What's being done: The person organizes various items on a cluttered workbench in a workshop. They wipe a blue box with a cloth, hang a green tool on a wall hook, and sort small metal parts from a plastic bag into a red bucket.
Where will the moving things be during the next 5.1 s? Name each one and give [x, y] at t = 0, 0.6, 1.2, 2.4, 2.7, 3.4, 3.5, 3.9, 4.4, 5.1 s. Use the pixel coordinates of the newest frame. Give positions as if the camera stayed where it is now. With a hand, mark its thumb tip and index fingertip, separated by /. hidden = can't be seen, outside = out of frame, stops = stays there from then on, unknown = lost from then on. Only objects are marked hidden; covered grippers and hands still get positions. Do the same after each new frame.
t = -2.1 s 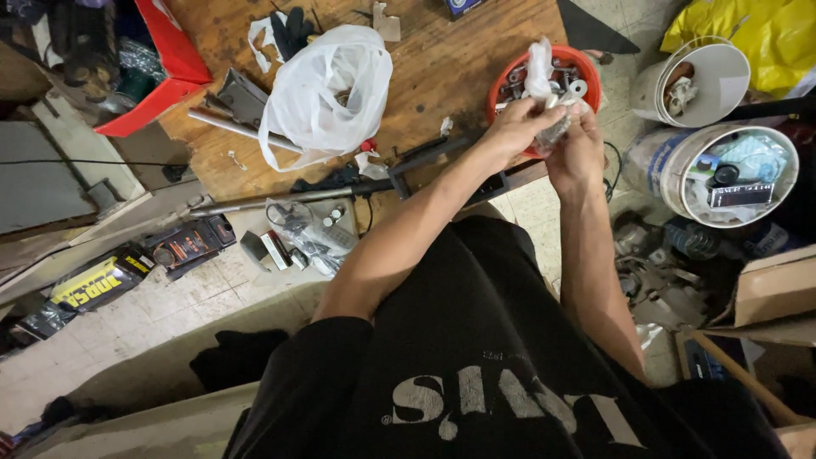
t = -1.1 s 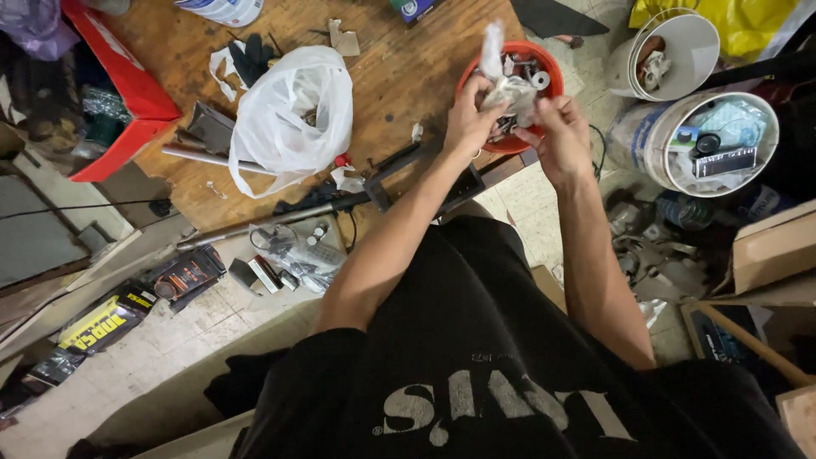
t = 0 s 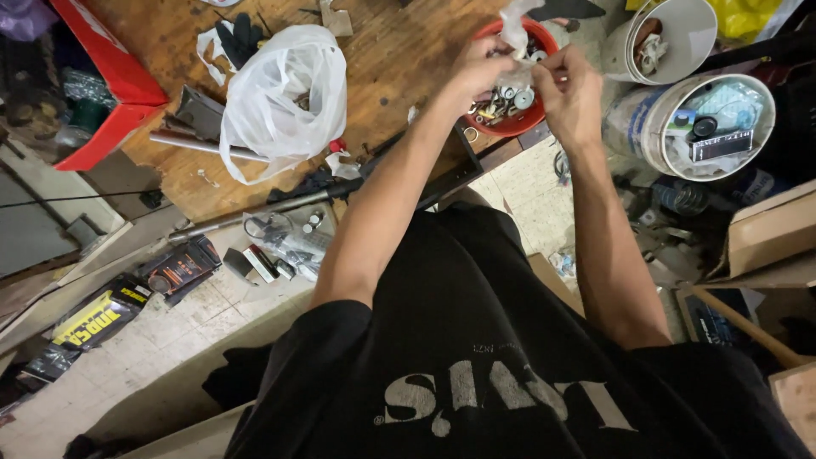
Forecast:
small clear plastic bag: [515, 45] [520, 39] [527, 67] hidden hidden hidden hidden hidden hidden hidden
white plastic shopping bag: [286, 99] [286, 99] [286, 99] [289, 103] [295, 106] [290, 104] [290, 103] [284, 106] [300, 117] [339, 87]
black work glove: [238, 41] [238, 41] [238, 41] [238, 41] [238, 41] [238, 41] [238, 41] [238, 41] [238, 41] [321, 62]
left hand: [514, 67]/[515, 53] [517, 56]/[510, 46] [512, 64]/[522, 68] [358, 152]/[331, 124] [331, 136]/[340, 137] [286, 109]/[296, 120] [283, 108]/[293, 113] [286, 115]/[286, 120] [306, 124]/[294, 121] [315, 87]/[319, 64]
right hand: [541, 70]/[541, 71] [541, 60]/[536, 61] [518, 92]/[508, 76] [321, 106]/[317, 84] [313, 111]/[319, 93] [302, 131]/[277, 93] [315, 127]/[303, 107] [310, 132]/[310, 120] [301, 128]/[298, 101] [384, 94]/[385, 69]

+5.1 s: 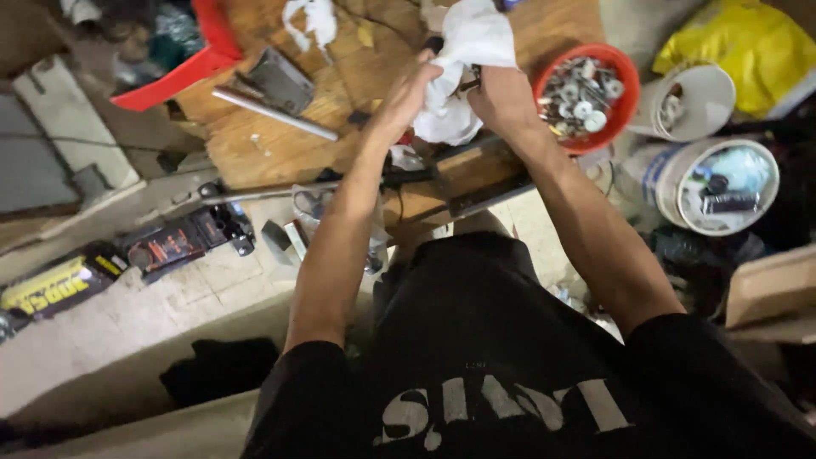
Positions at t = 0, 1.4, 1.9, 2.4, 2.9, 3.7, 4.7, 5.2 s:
white plastic shopping bag: [462, 70] [610, 91] [648, 84] [652, 89] [644, 95] [632, 93] [648, 124] [665, 110]
black work glove: [432, 47] [551, 85] [579, 102] [598, 104] [604, 90] [559, 65] [469, 88] [469, 88]
left hand: [436, 67]/[430, 49] [544, 91]/[543, 78] [552, 98]/[568, 65] [590, 99]/[595, 85] [597, 103]/[603, 89] [529, 70]/[545, 41] [605, 140]/[611, 83] [580, 108]/[601, 80]
right hand: [482, 91]/[486, 67] [588, 111]/[590, 96] [631, 107]/[649, 70] [629, 117]/[624, 100] [617, 121]/[616, 114] [645, 99]/[621, 114] [634, 117]/[629, 105] [653, 106]/[636, 100]

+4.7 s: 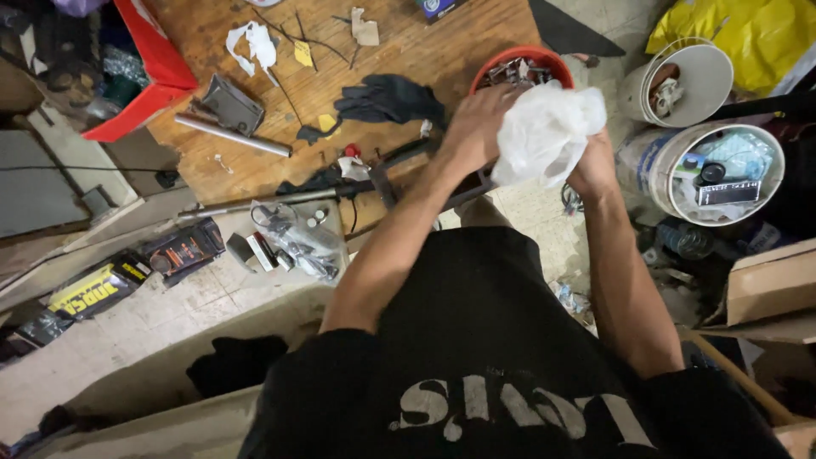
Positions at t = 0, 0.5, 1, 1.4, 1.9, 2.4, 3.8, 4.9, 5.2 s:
white plastic shopping bag: [546, 131] [564, 115] [549, 102] [533, 73] [538, 64] [496, 70] [604, 70] [569, 100] [576, 96]
left hand: [529, 144]/[528, 87] [505, 112]/[521, 84] [498, 93]/[505, 73] [498, 47]/[498, 41] [498, 103]/[492, 97] [479, 80]/[479, 70] [516, 111]/[507, 112] [512, 123]/[513, 111] [511, 123]/[512, 109]
right hand: [552, 120]/[548, 109] [570, 109]/[557, 102] [573, 102]/[552, 105] [533, 115]/[548, 107] [553, 124]/[549, 119] [500, 85]/[525, 76] [669, 61]/[654, 65] [605, 83]/[604, 69] [608, 75]/[615, 60]

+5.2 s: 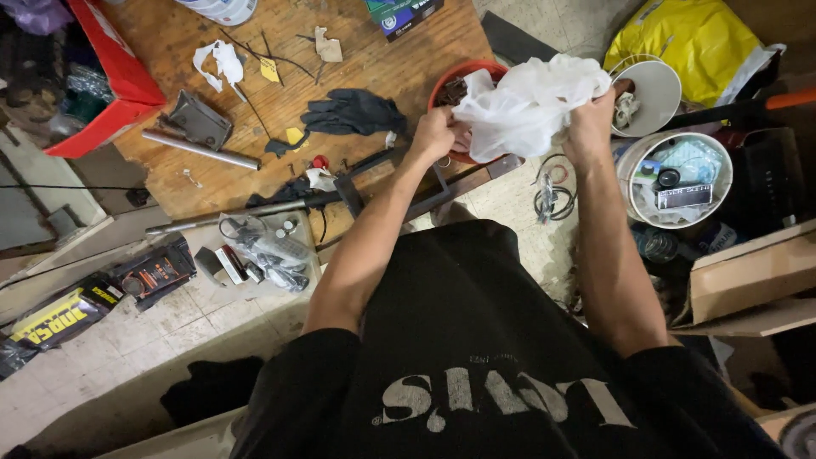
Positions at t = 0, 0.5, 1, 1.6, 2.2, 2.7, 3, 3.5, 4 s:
white plastic shopping bag: [529, 106] [554, 100] [465, 110] [488, 64] [438, 127] [404, 163] [378, 169] [386, 174] [346, 122]
black work glove: [353, 113] [353, 113] [353, 113] [353, 113] [340, 113] [305, 121] [319, 118] [383, 126] [292, 108]
left hand: [473, 132]/[474, 120] [472, 123]/[463, 114] [487, 121]/[481, 93] [417, 106]/[404, 59] [307, 105]/[315, 89] [267, 130]/[281, 123] [290, 143]/[298, 137] [376, 152]/[358, 129] [233, 124]/[234, 114]
right hand: [554, 85]/[559, 71] [575, 75]/[582, 55] [479, 82]/[466, 75] [506, 46]/[497, 33] [459, 79]/[437, 86] [388, 107]/[394, 110] [363, 132]/[366, 89] [343, 125]/[350, 113] [307, 91]/[309, 65]

